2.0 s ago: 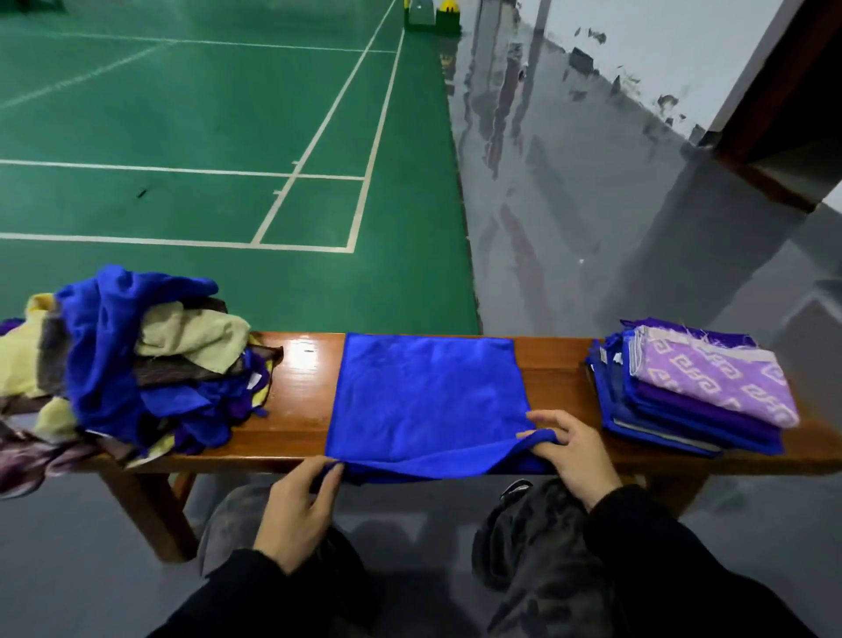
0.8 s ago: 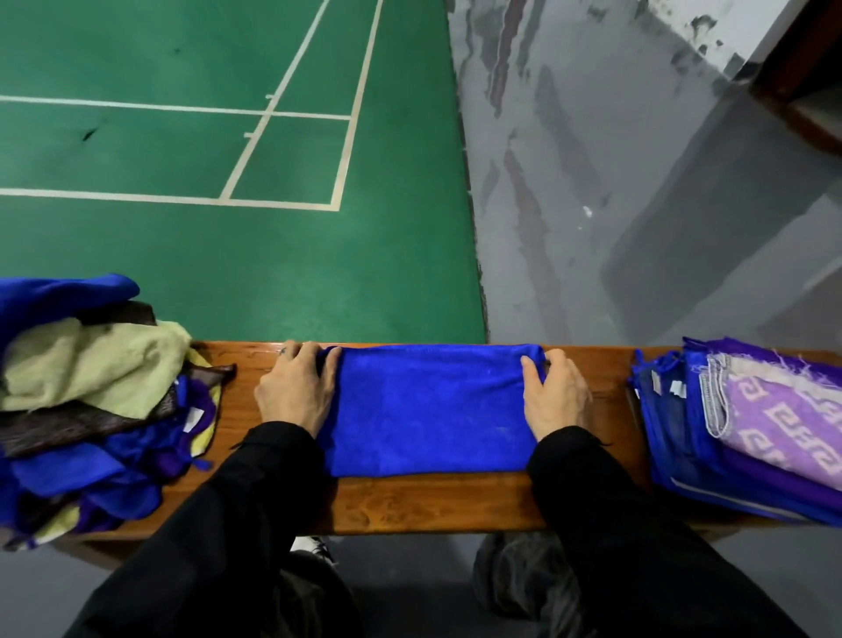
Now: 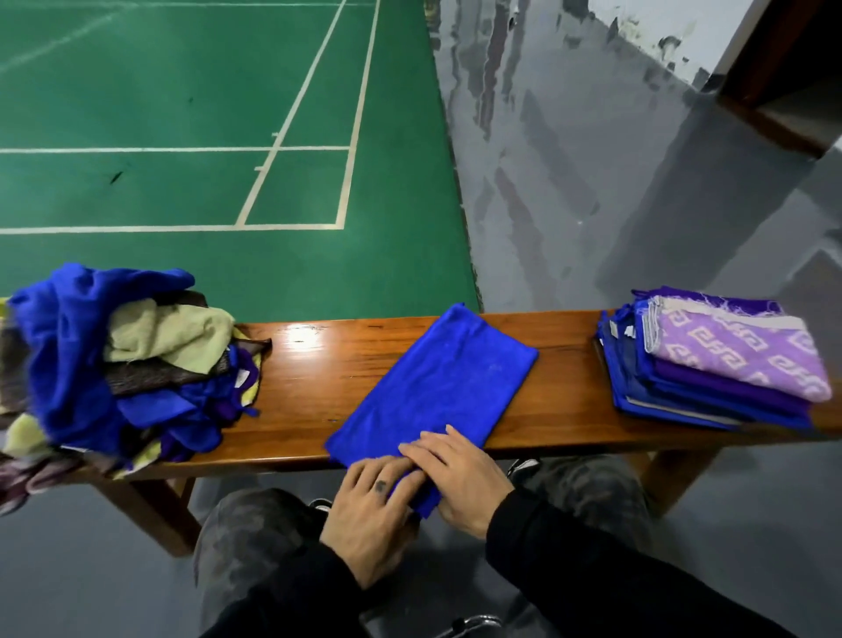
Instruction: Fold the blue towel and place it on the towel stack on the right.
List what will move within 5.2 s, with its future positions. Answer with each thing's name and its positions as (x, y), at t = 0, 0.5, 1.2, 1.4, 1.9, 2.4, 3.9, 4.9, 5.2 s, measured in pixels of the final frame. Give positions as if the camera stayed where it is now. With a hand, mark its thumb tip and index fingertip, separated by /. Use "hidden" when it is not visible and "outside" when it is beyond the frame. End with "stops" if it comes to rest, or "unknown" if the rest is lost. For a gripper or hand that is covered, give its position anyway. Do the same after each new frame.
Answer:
blue towel: (437, 395) (482, 407) (493, 368) (489, 365) (523, 355) (752, 328) hidden (772, 355) (772, 355)
blue towel: (72, 342) (72, 342) (72, 342) (72, 342) (72, 342) hidden (108, 289) (402, 338) (382, 362)
left hand: (413, 519)/(422, 474) (420, 473)/(431, 459) (440, 344)/(426, 361) (449, 344)/(419, 344) (462, 332)/(436, 300) (696, 317)/(669, 284) (71, 324)/(62, 328) (375, 260)/(364, 290) (374, 261)/(375, 288)
right hand: (436, 492)/(404, 446) (525, 430)/(511, 434) (529, 351)/(537, 368) (519, 353)/(538, 352) (543, 328)/(565, 308) (805, 304)/outside (384, 392)/(376, 390) (428, 283)/(412, 280) (405, 315)/(404, 305)

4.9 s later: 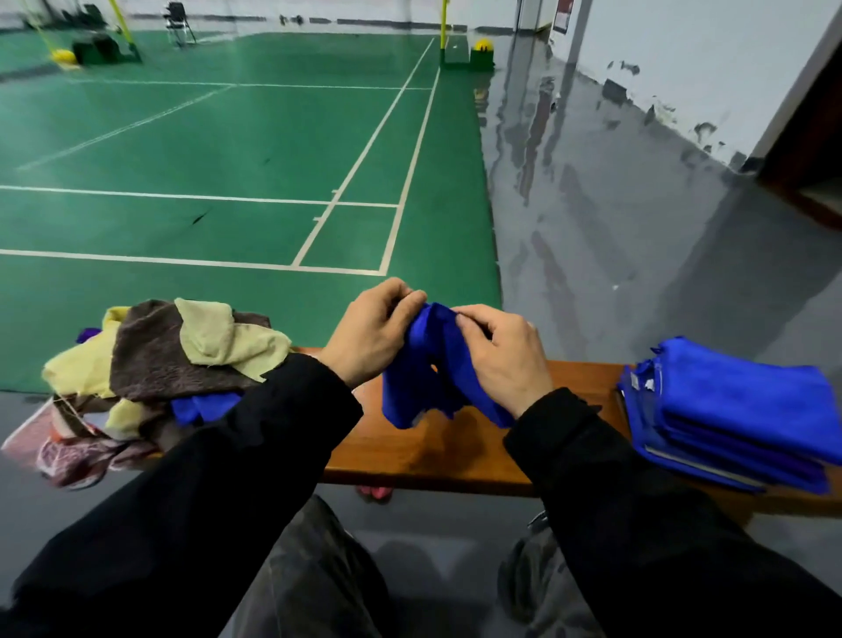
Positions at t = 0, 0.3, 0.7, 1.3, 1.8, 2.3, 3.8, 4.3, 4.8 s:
blue towel: (434, 368) (416, 388) (443, 401) (465, 406) (458, 401) (457, 347) (452, 435) (442, 429) (436, 426)
left hand: (423, 294)/(412, 317) (422, 294)/(420, 316) (459, 342)/(448, 325) (460, 344)/(446, 326) (399, 343)/(407, 335) (359, 316)/(366, 307) (357, 431)/(361, 436) (351, 399)/(350, 404) (344, 404)/(344, 401)
right hand: (462, 316)/(450, 313) (442, 339)/(442, 332) (457, 317)/(451, 314) (468, 321)/(469, 325) (495, 336)/(488, 344) (557, 293)/(573, 315) (547, 412)/(557, 409) (525, 375)/(531, 381) (511, 362)/(519, 371)

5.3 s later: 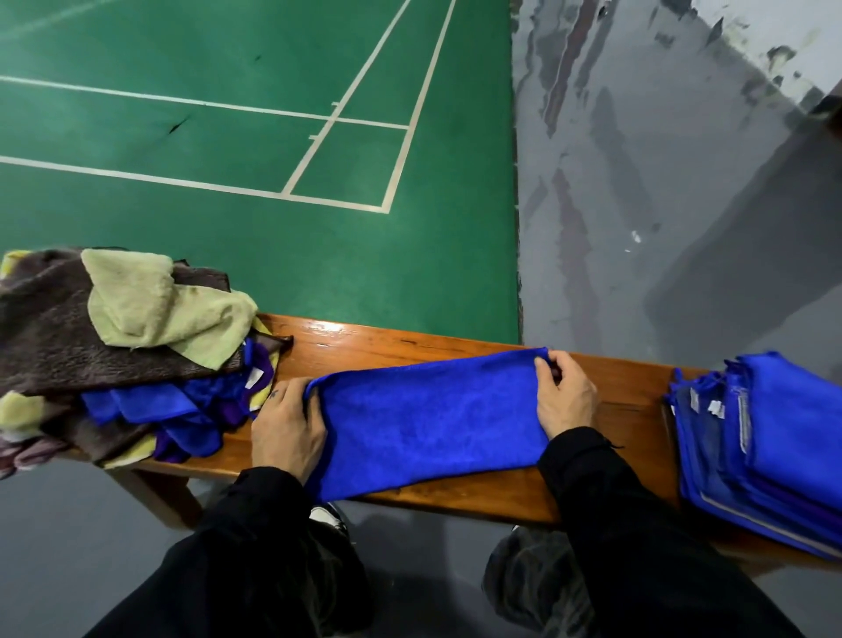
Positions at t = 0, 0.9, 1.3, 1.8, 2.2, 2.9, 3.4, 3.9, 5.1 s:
blue towel: (429, 421) (419, 414) (425, 421) (495, 468) (530, 521) (559, 494) (542, 448) (540, 457) (532, 457)
left hand: (310, 396)/(312, 394) (312, 393)/(289, 366) (332, 511)/(356, 464) (427, 557)/(436, 519) (480, 519)/(478, 535) (506, 435)/(510, 415) (504, 384)/(475, 352) (503, 440)/(472, 409) (474, 413)/(462, 416)
right hand: (542, 359)/(541, 360) (525, 339)/(542, 359) (441, 463)/(437, 405) (501, 546)/(456, 495) (551, 524)/(556, 546) (588, 446)/(575, 440) (567, 409)/(584, 413) (574, 402)/(592, 387) (556, 424)/(568, 433)

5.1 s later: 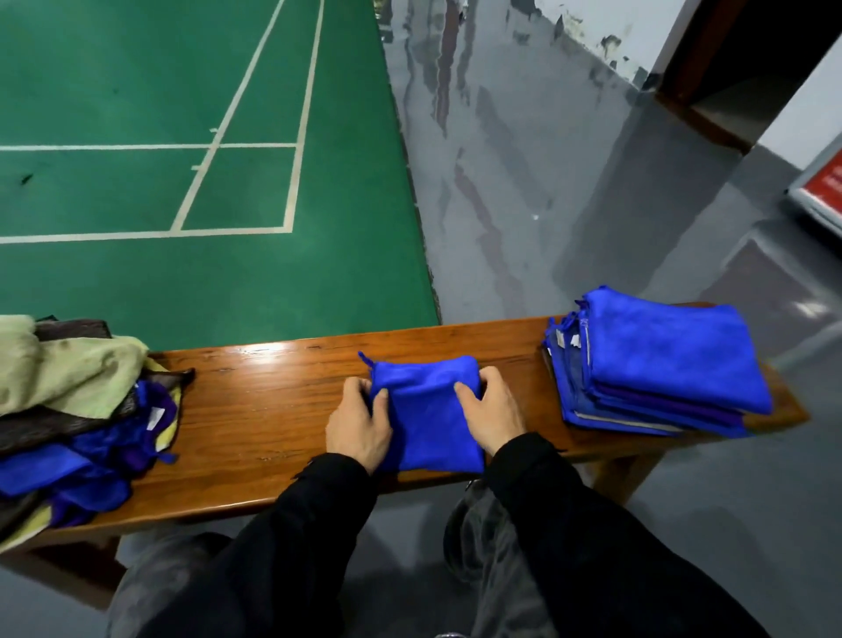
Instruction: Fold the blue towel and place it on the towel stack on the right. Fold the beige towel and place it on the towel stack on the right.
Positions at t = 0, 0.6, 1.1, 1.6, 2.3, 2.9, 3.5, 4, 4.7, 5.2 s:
blue towel: (428, 414) (574, 347) (676, 332) (689, 345) stops
beige towel: (68, 368) hidden hidden hidden (78, 353) (278, 320) (300, 386) (299, 404) (415, 383) (363, 281)
left hand: (384, 393)/(373, 399) (544, 318)/(530, 278) (647, 332)/(655, 300) (551, 337)/(557, 322) outside (209, 284)/(208, 297) (303, 349)/(301, 346) (315, 346)/(319, 362) (306, 362)/(310, 362) (214, 243)/(231, 220)
right hand: (458, 385)/(471, 390) (620, 302)/(648, 265) (700, 325)/(708, 286) (572, 346)/(563, 329) (251, 434)/(245, 426) (219, 364)/(235, 286) (388, 317)/(371, 336) (317, 397)/(326, 386) (410, 338)/(418, 354) (520, 235)/(495, 223)

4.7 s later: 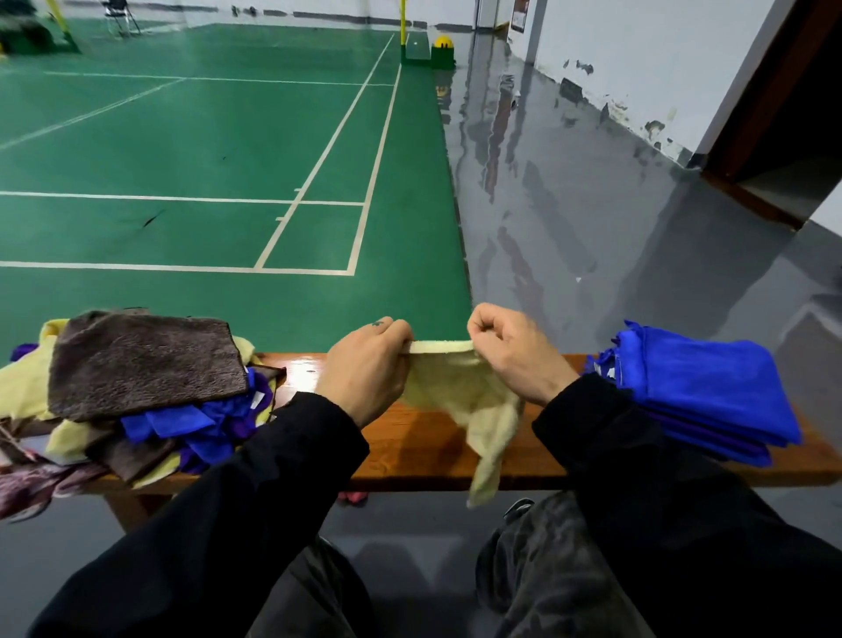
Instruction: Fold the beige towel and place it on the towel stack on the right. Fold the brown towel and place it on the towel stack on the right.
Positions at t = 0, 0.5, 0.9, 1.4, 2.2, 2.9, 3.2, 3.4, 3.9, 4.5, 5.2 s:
beige towel: (467, 395) (431, 308) (442, 414) (440, 416) (444, 413) (457, 426) (459, 427) (459, 426) (454, 408) (690, 364) (726, 381)
left hand: (399, 349)/(400, 351) (353, 261)/(364, 249) (375, 462)/(375, 463) (377, 381)/(375, 386) (395, 482)/(388, 443) (434, 462)/(445, 453) (444, 393)/(436, 405) (442, 383)/(427, 400) (435, 386)/(428, 394) (678, 347)/(661, 316) (553, 350)/(558, 345)
right hand: (477, 333)/(483, 345) (559, 269)/(542, 262) (536, 456)/(521, 451) (508, 373)/(507, 382) (432, 458)/(417, 409) (494, 443)/(490, 449) (491, 398)/(497, 414) (487, 392)/(494, 406) (478, 385)/(487, 385) (740, 334)/(762, 319) (564, 350)/(556, 343)

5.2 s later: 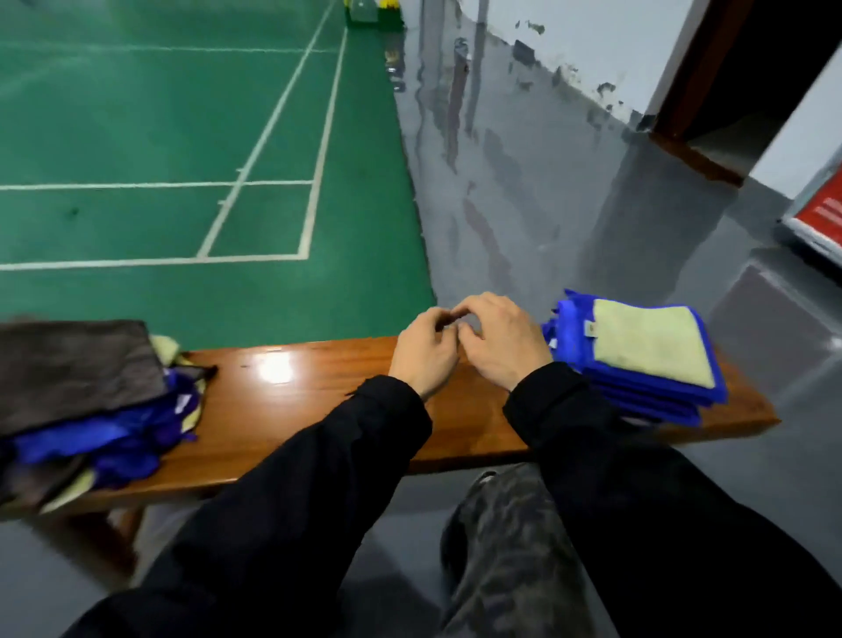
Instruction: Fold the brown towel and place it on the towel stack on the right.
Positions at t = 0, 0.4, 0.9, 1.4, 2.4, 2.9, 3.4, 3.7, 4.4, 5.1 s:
brown towel: (76, 372) (76, 372) outside (199, 423) (342, 410) (349, 397) (354, 401) (339, 393) (355, 415) (368, 392)
left hand: (454, 327)/(460, 320) (138, 414)/(142, 393) (43, 434)/(56, 420) (182, 342)/(188, 323) (262, 496)/(282, 474) (272, 374)/(261, 392) (281, 376)/(265, 382) (302, 446)/(283, 412) (315, 492)/(330, 459) (333, 384)/(332, 393)
right hand: (464, 325)/(457, 318) (229, 423)/(223, 421) (234, 423)/(231, 423) (185, 370)/(153, 307) (446, 450)/(433, 441) (416, 348)/(420, 361) (417, 357)/(425, 357) (382, 377)/(380, 337) (384, 460)/(372, 463) (392, 374)/(402, 385)

